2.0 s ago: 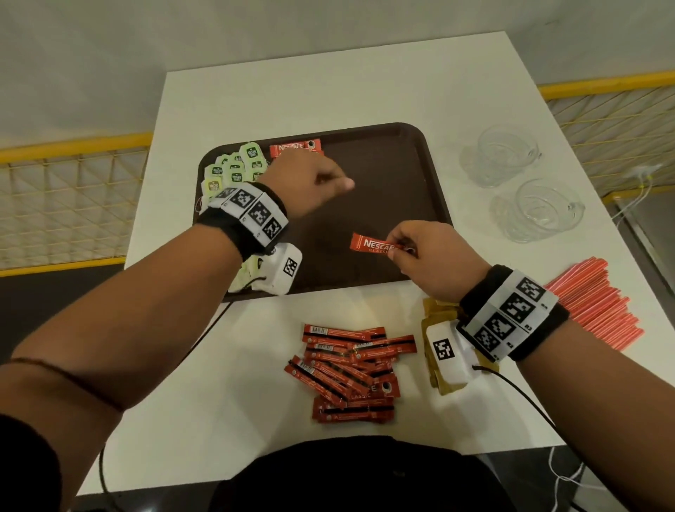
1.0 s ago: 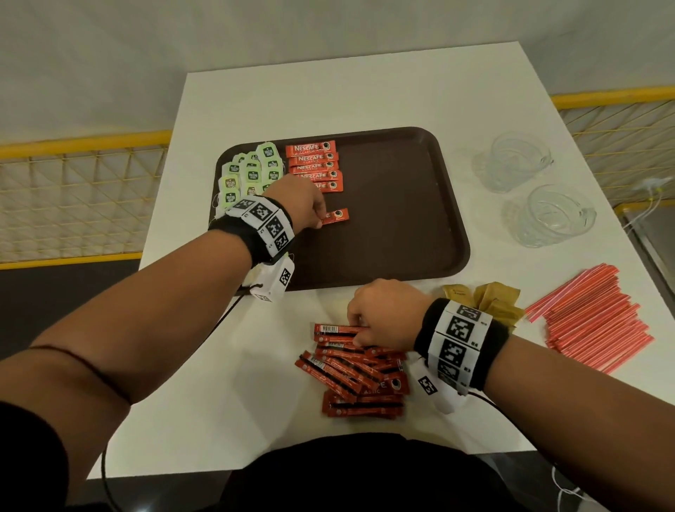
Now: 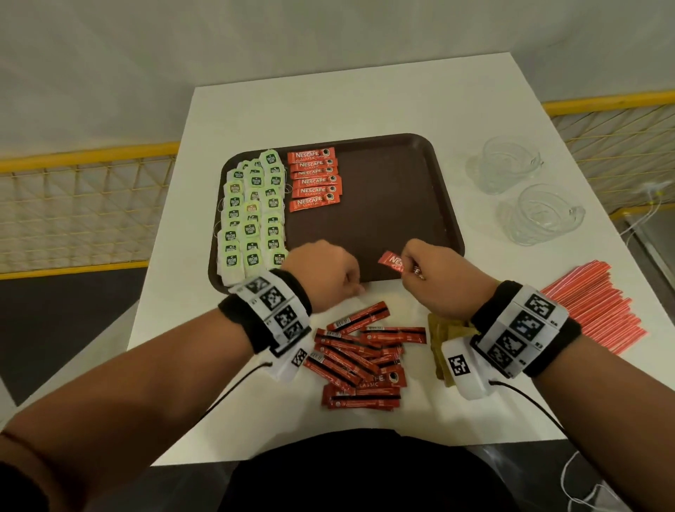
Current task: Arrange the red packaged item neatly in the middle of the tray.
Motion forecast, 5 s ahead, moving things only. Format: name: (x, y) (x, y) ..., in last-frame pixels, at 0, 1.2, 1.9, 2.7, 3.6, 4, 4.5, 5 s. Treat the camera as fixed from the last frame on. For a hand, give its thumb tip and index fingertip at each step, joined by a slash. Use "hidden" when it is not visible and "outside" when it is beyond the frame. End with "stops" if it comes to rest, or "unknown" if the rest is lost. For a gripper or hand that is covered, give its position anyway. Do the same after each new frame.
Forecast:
red Nescafe sachet: (397, 263) (389, 249) (377, 248) (329, 209) (329, 213) (319, 215) stops
red Nescafe sachet: (359, 318) (350, 245) (323, 208) hidden (320, 206) stops
red Nescafe sachet: (395, 335) (395, 335) (395, 335) (395, 335) (381, 327) (378, 306) (389, 288) (385, 278)
red Nescafe sachet: hidden (342, 329) (342, 329) (342, 329) (342, 329) (342, 329) (356, 317) (354, 288)
left hand: (365, 285)/(353, 283) (339, 245)/(341, 240) (310, 207)/(310, 198) (313, 212)/(314, 209) (315, 218)/(316, 213) (344, 281)/(342, 278) (341, 316)/(339, 312) (343, 285)/(343, 272)
right hand: (401, 270)/(406, 271) (377, 251)/(382, 252) (385, 255)/(387, 257) (367, 291)/(374, 267) (385, 335)/(387, 322) (388, 314)/(395, 312) (374, 292)/(381, 290) (365, 284)/(369, 286)

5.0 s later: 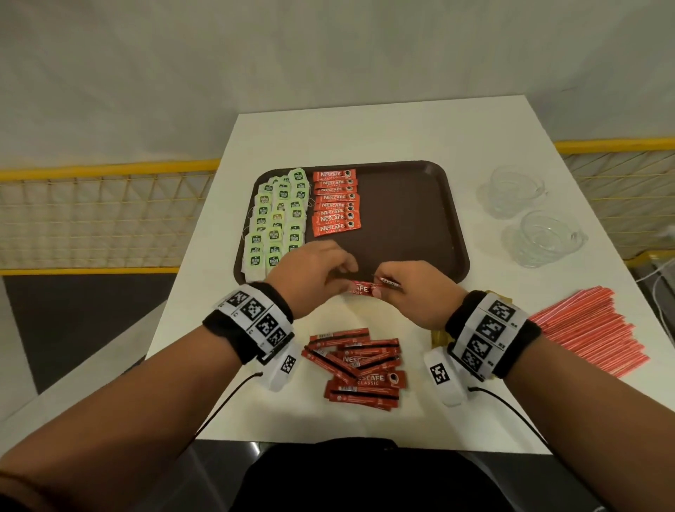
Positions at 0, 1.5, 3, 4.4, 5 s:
red Nescafe sachet: (390, 282) (357, 258) (334, 232) (334, 232) hidden
red Nescafe sachet: (362, 287) hidden (334, 225) (334, 225) hidden
red Nescafe sachet: (339, 337) (339, 337) (377, 298) (338, 244) (338, 244)
red Nescafe sachet: (329, 365) (329, 365) (337, 364) (342, 241) (341, 238)
left hand: (352, 287)/(353, 275) (348, 258)/(352, 255) (325, 373)/(337, 352) (327, 246)/(327, 246) (358, 227)/(344, 245)
right hand: (372, 287)/(376, 289) (358, 262)/(360, 260) (382, 301)/(384, 305) (384, 261)/(377, 276) (375, 274)/(372, 274)

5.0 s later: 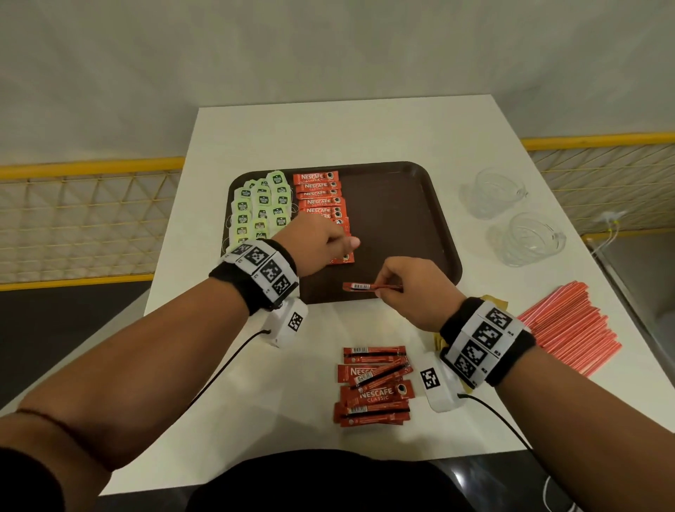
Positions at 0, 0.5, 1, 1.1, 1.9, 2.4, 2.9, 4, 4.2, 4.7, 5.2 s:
red Nescafe sachet: (368, 287) (340, 273) (337, 266) (339, 267) (347, 264) stops
red Nescafe sachet: (374, 352) (374, 352) (368, 350) (369, 351) (410, 298) (420, 294) (406, 281) (376, 277) (337, 273) (341, 283) (354, 286)
red Nescafe sachet: (381, 375) (381, 375) (381, 375) (381, 375) (383, 371) (394, 307) (350, 272) hidden hidden (342, 274) (342, 274)
red Nescafe sachet: (359, 373) (359, 373) (359, 373) (359, 373) (359, 373) (359, 373) (359, 373) (359, 373) (359, 373) (371, 354) (399, 300)
left hand: (357, 238)/(340, 257) (327, 270)/(325, 270) (322, 266)/(310, 257) (329, 258)/(314, 253) (386, 370)/(383, 361) (378, 308)/(373, 307) (337, 269)/(339, 266) (362, 275)/(363, 268) (319, 265)/(316, 262) (325, 280)/(321, 277) (382, 366)/(375, 357)
right hand: (377, 287)/(375, 287) (367, 313)/(372, 280) (377, 352)/(381, 344) (376, 351)/(381, 346) (413, 309)/(408, 301) (394, 301)/(410, 314) (391, 282)/(399, 297) (373, 284)/(377, 268) (371, 309)/(377, 284) (381, 347)/(378, 342) (406, 301)/(403, 299)

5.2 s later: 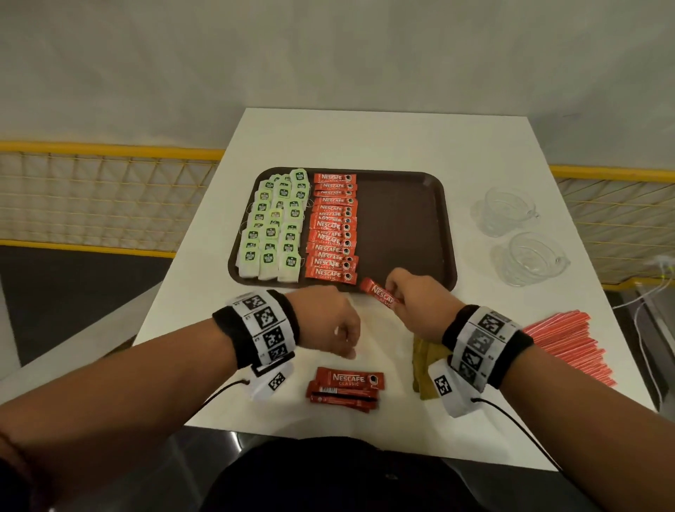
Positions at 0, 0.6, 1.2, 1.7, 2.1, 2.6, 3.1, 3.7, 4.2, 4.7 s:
red Nescafe sachet: (380, 293) (392, 297) (380, 276) (355, 281) (327, 278) (329, 274) (329, 266) (329, 266) hidden hidden
red Nescafe sachet: (350, 379) (358, 358) (336, 274) (332, 270) (328, 265) (328, 265) (328, 265) hidden hidden hidden
red Nescafe sachet: hidden (345, 362) (345, 362) (345, 362) (345, 362) (350, 350) (379, 295) (390, 275) (388, 278) (390, 284)
red Nescafe sachet: (344, 393) (344, 393) (344, 393) (344, 393) (341, 376) (355, 360) (362, 359) (334, 274) (340, 272) (338, 280)
left hand: (355, 352)/(352, 344) (350, 354)/(351, 347) (325, 269)/(324, 267) (355, 281)/(356, 278) (321, 276)/(318, 273) (330, 263)/(320, 259) (350, 352)/(358, 340) (324, 264)/(322, 264) (328, 273)/(325, 273) (326, 276)/(325, 277)
right hand: (391, 299)/(389, 296) (394, 301)/(393, 298) (391, 283)/(394, 285) (365, 284)/(364, 281) (339, 367)/(351, 342) (353, 352)/(358, 346) (384, 303)/(392, 301) (399, 273)/(400, 278) (396, 276)/(398, 280) (398, 282)/(399, 286)

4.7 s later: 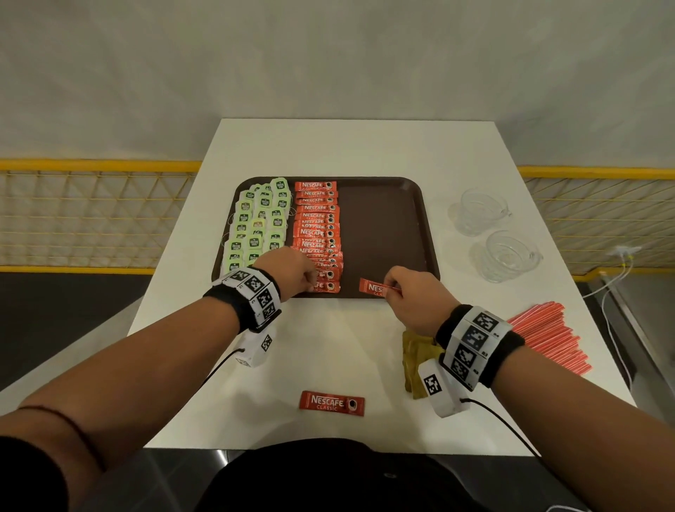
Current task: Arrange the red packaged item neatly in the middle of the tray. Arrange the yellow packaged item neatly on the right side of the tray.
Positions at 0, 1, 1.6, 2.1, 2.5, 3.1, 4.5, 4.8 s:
red Nescafe sachet: (377, 287) (332, 274) (322, 286) (323, 279) (323, 273) hidden hidden hidden
red Nescafe sachet: (332, 403) (332, 403) (334, 389) (329, 313) (317, 283) (325, 286) hidden hidden
yellow square packet: hidden hidden hidden hidden hidden hidden (430, 249) (411, 234)
yellow square packet: hidden hidden hidden hidden hidden hidden (474, 249) (441, 222)
left hand: (313, 284)/(312, 284) (316, 276)/(318, 273) (309, 280)/(308, 277) (340, 288)/(337, 286) (309, 261)/(313, 261) (316, 278)/(319, 275) (416, 257)/(416, 246) (410, 234)/(409, 229)
right hand: (384, 285)/(385, 289) (350, 304)/(356, 283) (344, 396)/(348, 380) (342, 315)/(350, 314) (352, 276)/(349, 272) (370, 283)/(357, 275) (443, 249)/(452, 245) (417, 225)/(415, 226)

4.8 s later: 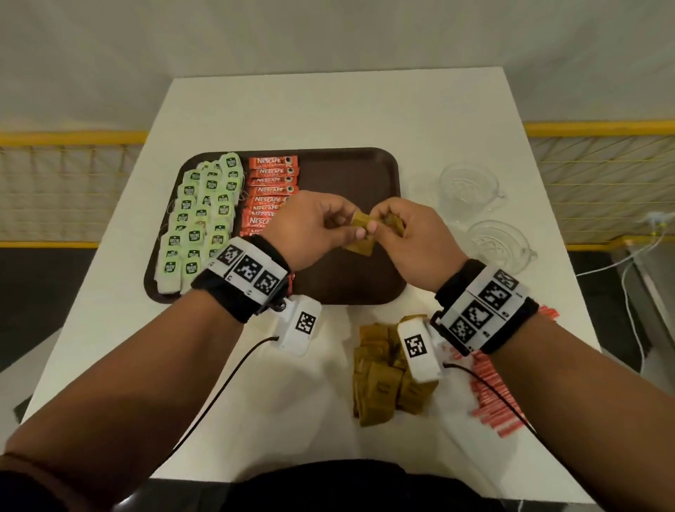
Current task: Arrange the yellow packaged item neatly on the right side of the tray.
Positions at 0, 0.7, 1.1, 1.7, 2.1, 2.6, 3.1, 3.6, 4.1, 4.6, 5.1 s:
yellow square packet: (361, 234) (320, 168) (320, 169) (319, 170) (319, 170) (319, 170) (319, 170) (319, 170) (319, 170) (319, 170) hidden
yellow square packet: (393, 224) (370, 222) (377, 210) (330, 149) (336, 167) (338, 169) (338, 169) (338, 169) (338, 169) (338, 169) hidden
yellow square packet: hidden hidden hidden (416, 326) (430, 340) (421, 318) (426, 305) (436, 296) (403, 265) (402, 259) (391, 251)
yellow square packet: hidden (384, 388) (384, 388) (384, 388) (384, 388) (384, 388) (384, 388) (382, 357) (374, 253) (315, 181) hidden
left hand: (362, 233)/(363, 225) (323, 164)/(307, 149) (375, 188)/(368, 190) (333, 153)/(314, 139) (339, 162)/(316, 156) (407, 303)/(395, 295) (389, 374)/(386, 365) (387, 358)/(391, 346) (369, 268)/(373, 256) (319, 178)/(306, 177) (365, 166)/(352, 177)
right hand: (371, 221)/(369, 222) (370, 213)/(371, 212) (380, 201)/(383, 200) (399, 326)/(406, 305) (421, 356)/(435, 351) (427, 300)/(432, 303) (425, 284)/(438, 301) (413, 302)/(420, 292) (375, 270)/(380, 271) (404, 266)/(404, 266) (397, 248)/(393, 249)

